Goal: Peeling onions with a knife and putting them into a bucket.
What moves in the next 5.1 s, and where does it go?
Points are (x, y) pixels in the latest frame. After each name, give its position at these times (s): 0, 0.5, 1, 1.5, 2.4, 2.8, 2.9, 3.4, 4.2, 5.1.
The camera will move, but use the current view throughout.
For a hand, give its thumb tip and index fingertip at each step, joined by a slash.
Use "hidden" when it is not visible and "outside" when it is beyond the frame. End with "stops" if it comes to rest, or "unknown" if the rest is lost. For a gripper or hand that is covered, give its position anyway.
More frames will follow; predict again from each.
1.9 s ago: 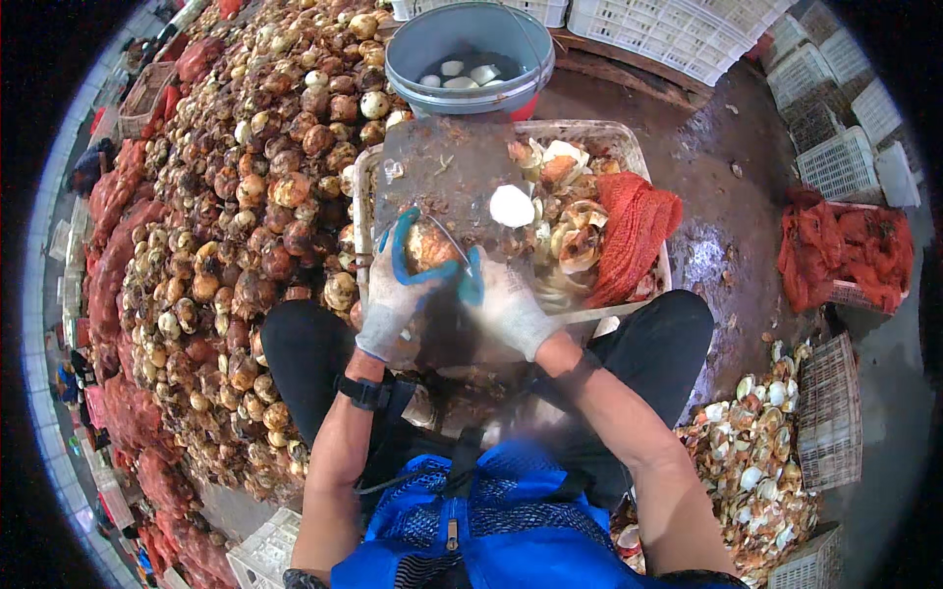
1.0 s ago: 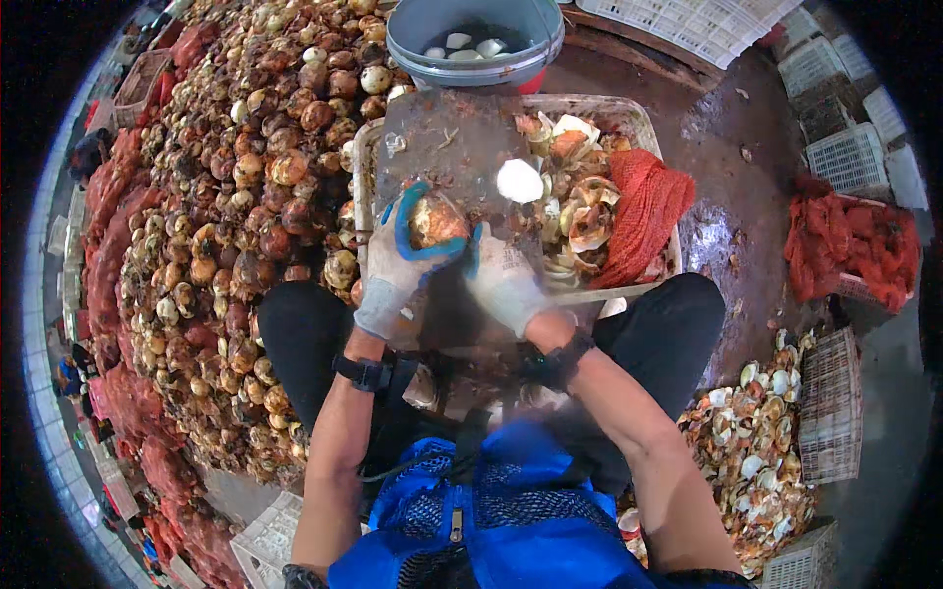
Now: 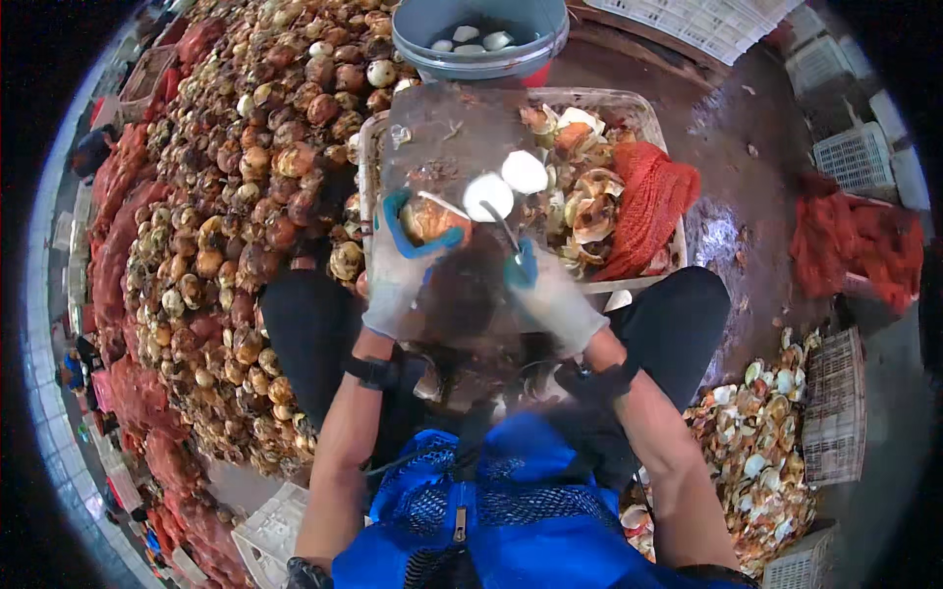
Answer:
curved knife: (504, 228) (479, 227) (489, 248) (483, 240) (481, 188) (463, 184) (456, 181) (505, 157) (478, 167) (481, 170)
left hand: (456, 236)/(412, 195) (448, 225)/(410, 194) (448, 216)/(410, 192) (437, 212)/(406, 197) (437, 218)/(408, 200) (427, 221)/(399, 196) (428, 220)/(396, 195) (429, 210)/(412, 192) (392, 224)/(414, 177) (395, 215)/(427, 185)
right hand: (507, 278)/(512, 260) (479, 273)/(485, 269) (479, 298)/(484, 288) (477, 288)/(484, 284) (464, 222)/(476, 207) (450, 228)/(467, 204) (448, 228)/(462, 203) (497, 201)/(507, 186) (489, 208)/(489, 202) (482, 239)/(489, 195)

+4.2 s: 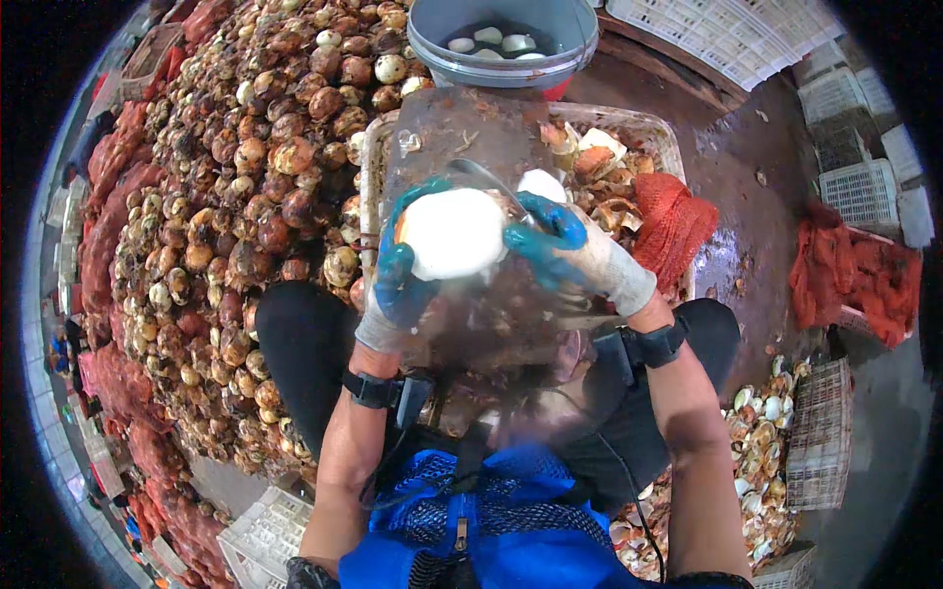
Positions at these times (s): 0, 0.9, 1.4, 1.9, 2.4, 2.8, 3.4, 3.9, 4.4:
curved knife: (497, 187) (497, 188) (520, 171) (539, 159) (495, 196) (506, 185) (515, 174) (551, 155) (494, 200)
large onion: (451, 233) (444, 242) (459, 223) (460, 230) (466, 243) (468, 258) (470, 233) (466, 235) (472, 243)
left hand: (400, 247)/(424, 191) (402, 233)/(436, 198) (430, 208)/(441, 184) (452, 227)/(458, 196) (480, 252)/(467, 201) (481, 269)/(473, 218) (489, 248)/(438, 193) (454, 237)/(450, 188) (497, 267)/(461, 190)
right hand: (507, 236)/(503, 224) (492, 264)/(503, 216) (511, 233)/(518, 204) (532, 207)/(544, 179) (500, 252)/(499, 213) (504, 255)/(503, 228) (511, 234)/(513, 209) (547, 205)/(565, 174) (510, 261)/(507, 212)

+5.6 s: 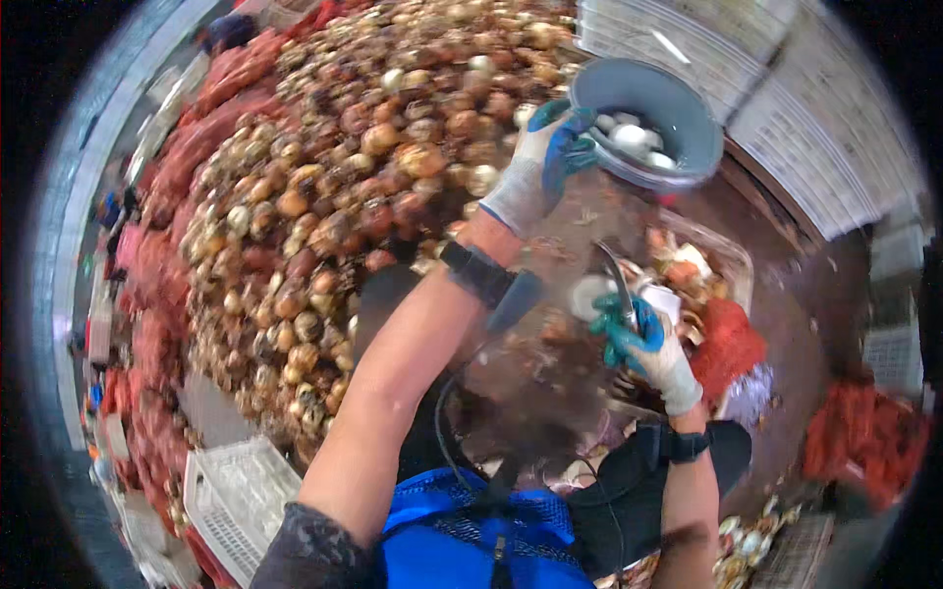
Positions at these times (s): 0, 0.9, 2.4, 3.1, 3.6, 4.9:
curved knife: (619, 286) (563, 302) (630, 268) (574, 297) (553, 304) (540, 292)
large orange-skinned onion: (421, 158) (421, 158) (421, 169) (518, 286) stops
white onion end slice: (592, 297) (583, 291) (644, 265) stops
left hand: (579, 135)/(581, 111) (379, 209)/(370, 194) (423, 169)/(423, 139) (532, 291)/(515, 259) (534, 307)/(519, 258) (537, 315)/(525, 270)
right hand: (606, 328)/(600, 305) (561, 329)/(564, 321) (618, 300)/(633, 279) (565, 340)/(582, 305) (548, 353)/(559, 331) (538, 341)/(549, 314)

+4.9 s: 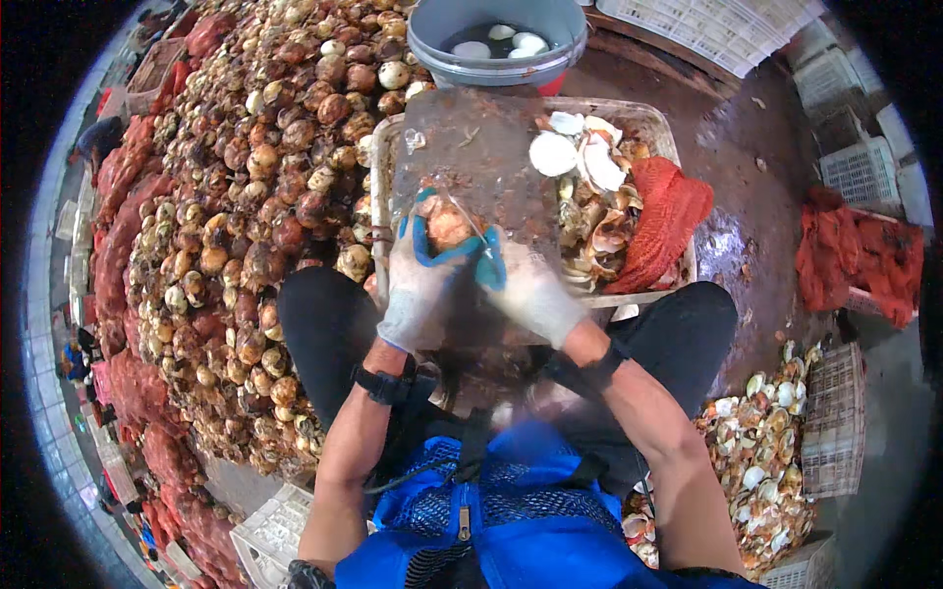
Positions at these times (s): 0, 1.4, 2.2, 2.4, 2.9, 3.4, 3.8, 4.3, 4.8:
curved knife: (471, 224) (498, 240) (513, 206) (515, 184) (516, 166) (508, 176) (526, 154) (509, 172) (516, 183)
large orange-skinned onion: (448, 225) (460, 220) (449, 223) (471, 213) (485, 214) (458, 210) (470, 213) (482, 219) (480, 228)
left hand: (474, 246)/(446, 208) (474, 242)/(447, 196) (460, 236)/(433, 194) (489, 236)/(467, 192) (489, 241)/(470, 187) (469, 233)/(436, 184) (467, 242)/(443, 189) (474, 251)/(464, 189) (492, 256)/(471, 200)
right hand: (488, 272)/(490, 242) (503, 280)/(515, 237) (508, 257)/(519, 237) (506, 236)/(520, 196) (506, 199)/(511, 185) (498, 218)/(506, 207) (526, 191)/(545, 173) (507, 218)/(522, 195) (503, 232)/(512, 223)

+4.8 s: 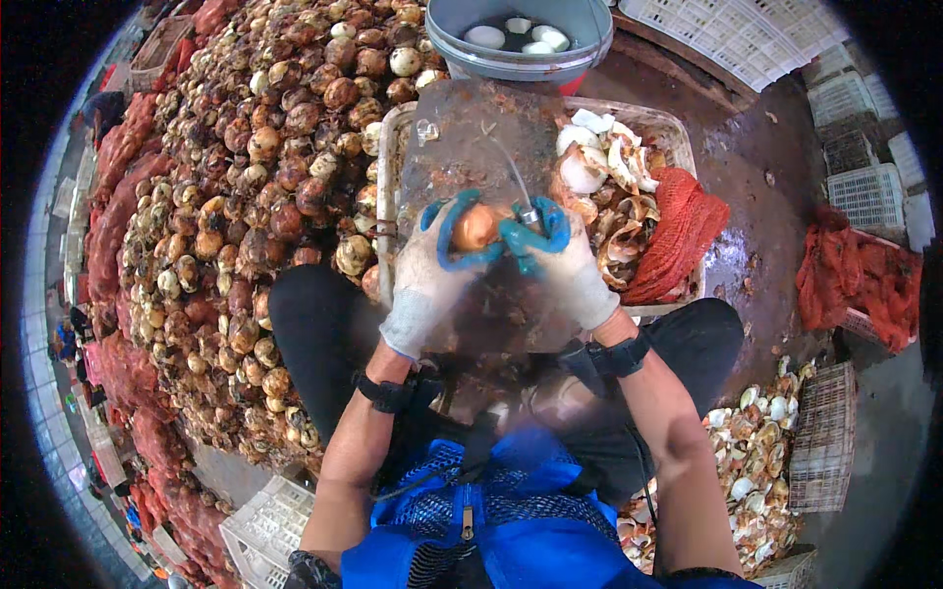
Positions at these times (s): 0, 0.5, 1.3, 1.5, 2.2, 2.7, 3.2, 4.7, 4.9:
curved knife: (519, 183) (586, 175) (512, 236) (507, 228) (514, 232) (521, 235) (512, 238) (500, 236) (504, 236)
large orange-skinned onion: (479, 228) (481, 236) (486, 231) (487, 228) (488, 230) (465, 233) (459, 229) stops
left hand: (491, 258)/(471, 199) (498, 256)/(478, 203) (503, 256)/(474, 192) (504, 252)/(475, 188) (505, 252)/(476, 187) (472, 243)/(443, 194) (473, 232)/(449, 200) (483, 244)/(427, 200) (491, 240)/(430, 200)
right hand: (504, 234)/(513, 224) (577, 208)/(591, 175) (523, 293)/(528, 264) (523, 289)/(527, 255) (516, 271)/(525, 233) (528, 284)/(533, 269) (512, 290)/(513, 278) (502, 298)/(518, 255) (502, 298)/(516, 256)

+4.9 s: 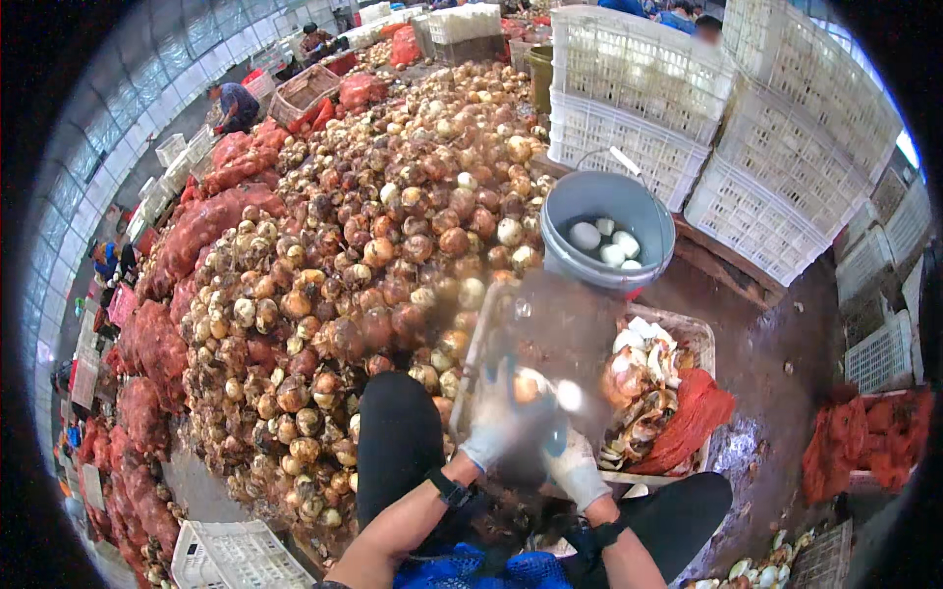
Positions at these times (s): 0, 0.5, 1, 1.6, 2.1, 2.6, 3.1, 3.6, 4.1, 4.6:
curved knife: (554, 402) (549, 394) (559, 403) (576, 364) (589, 367) (575, 371) (580, 374) (593, 367) (602, 364) (580, 375)
large orange-skinned onion: (528, 386) (507, 375) (519, 372) (539, 389) (542, 384) (528, 378) (524, 380) (531, 384) (537, 386) (541, 388)
left hand: (549, 402)/(513, 359) (520, 379)/(499, 354) (503, 364)/(520, 352) (511, 367)/(545, 356) (518, 361)/(538, 352) (539, 379)/(527, 348) (524, 375)/(521, 349) (510, 363)/(539, 359) (523, 375)/(543, 358) (534, 394)/(542, 358)
right hand: (539, 450)/(558, 421) (549, 433)/(553, 422) (560, 431)/(560, 427) (572, 410)/(569, 386) (575, 403)/(571, 398) (557, 403)/(563, 407) (564, 410)/(571, 409) (591, 407)/(599, 393) (602, 401)/(613, 390) (568, 405)/(581, 383)

